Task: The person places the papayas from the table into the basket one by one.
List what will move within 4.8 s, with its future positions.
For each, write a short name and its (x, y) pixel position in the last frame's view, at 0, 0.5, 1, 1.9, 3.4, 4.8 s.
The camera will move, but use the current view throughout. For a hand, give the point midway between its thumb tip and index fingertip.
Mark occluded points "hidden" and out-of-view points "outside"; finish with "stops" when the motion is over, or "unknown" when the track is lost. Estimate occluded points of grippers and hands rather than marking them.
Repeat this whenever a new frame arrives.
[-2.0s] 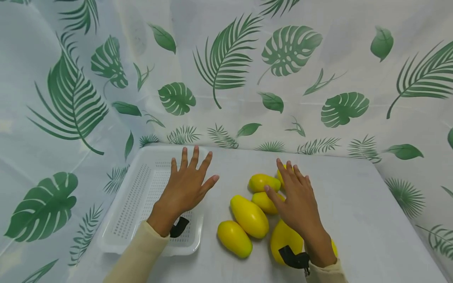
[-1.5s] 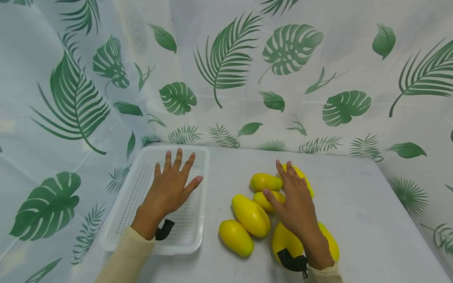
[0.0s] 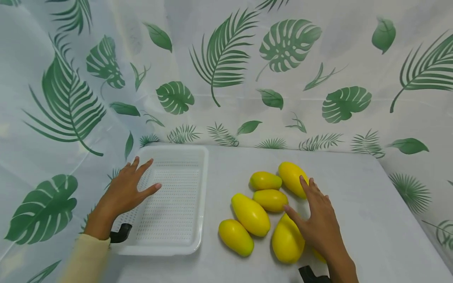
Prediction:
white plastic basket: (158, 200) (158, 200) (158, 200) (158, 200) (171, 201) (181, 203)
left hand: (165, 173) (152, 176) (146, 179) (139, 184) (149, 189) (156, 189)
right hand: (300, 191) (313, 197) (321, 203) (329, 214) (320, 220) (321, 226)

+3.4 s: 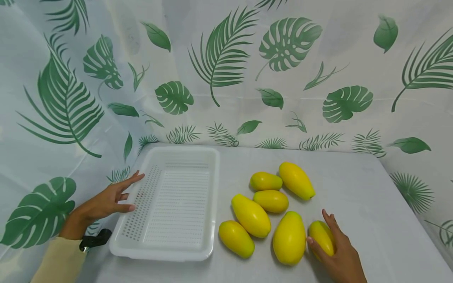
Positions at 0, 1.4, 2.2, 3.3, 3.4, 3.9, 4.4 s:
white plastic basket: (171, 202) (180, 204) stops
small green-tipped yellow papaya: (322, 241) (324, 241) (317, 215) (278, 181) (275, 180) (261, 173) (244, 166)
left hand: (148, 190) (156, 190) stops
right hand: (321, 221) (322, 227) (315, 202) (279, 177) (275, 176) (261, 170) (243, 165)

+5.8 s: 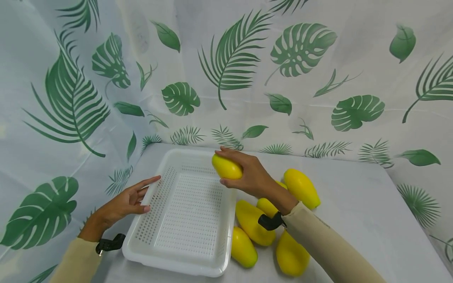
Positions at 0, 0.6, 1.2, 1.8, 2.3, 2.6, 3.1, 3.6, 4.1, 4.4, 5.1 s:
small green-tipped yellow papaya: (227, 167) (216, 166) (215, 163) (174, 212) stops
right hand: (226, 166) (219, 165) (218, 163) (220, 162) (230, 160) (236, 158) (246, 156) (257, 153) (270, 156) (279, 156) (289, 160)

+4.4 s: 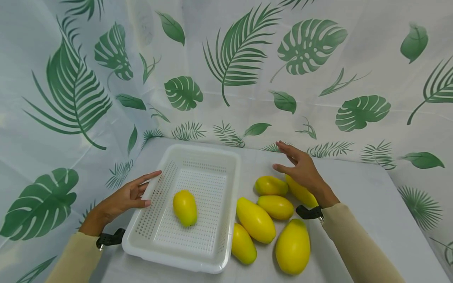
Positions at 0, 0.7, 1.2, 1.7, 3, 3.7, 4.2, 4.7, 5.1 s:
long yellow papaya: (302, 189) (302, 189) (302, 189) (302, 189) (302, 188) (298, 176) (289, 168) (279, 162) (268, 160)
right hand: (282, 155) (292, 159) (298, 163) (298, 170) (299, 176) (295, 164) (288, 157) (278, 151) (268, 150)

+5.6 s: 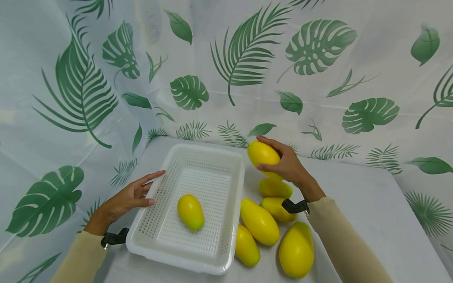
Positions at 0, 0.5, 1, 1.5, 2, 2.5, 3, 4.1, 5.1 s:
long yellow papaya: (265, 160) (257, 159) (248, 160) (239, 160) (234, 160) (225, 159) (221, 159) (207, 200) (207, 200)
right hand: (265, 151) (256, 151) (245, 152) (236, 153) (232, 154) (226, 154) (222, 154) (225, 153) (250, 151)

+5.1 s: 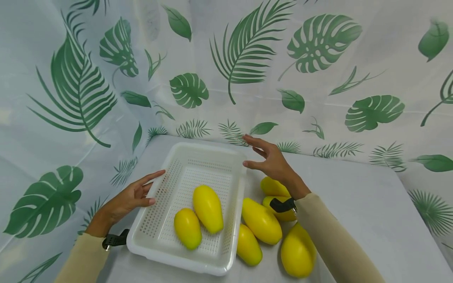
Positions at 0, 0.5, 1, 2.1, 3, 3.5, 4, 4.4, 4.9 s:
small yellow papaya: (276, 187) (276, 187) (276, 187) (276, 187) (276, 187) (276, 187) (275, 185) (275, 179) (274, 174)
right hand: (251, 150) (261, 150) (269, 154) (275, 174) (275, 182) (275, 184) (275, 182) (275, 177) (275, 172)

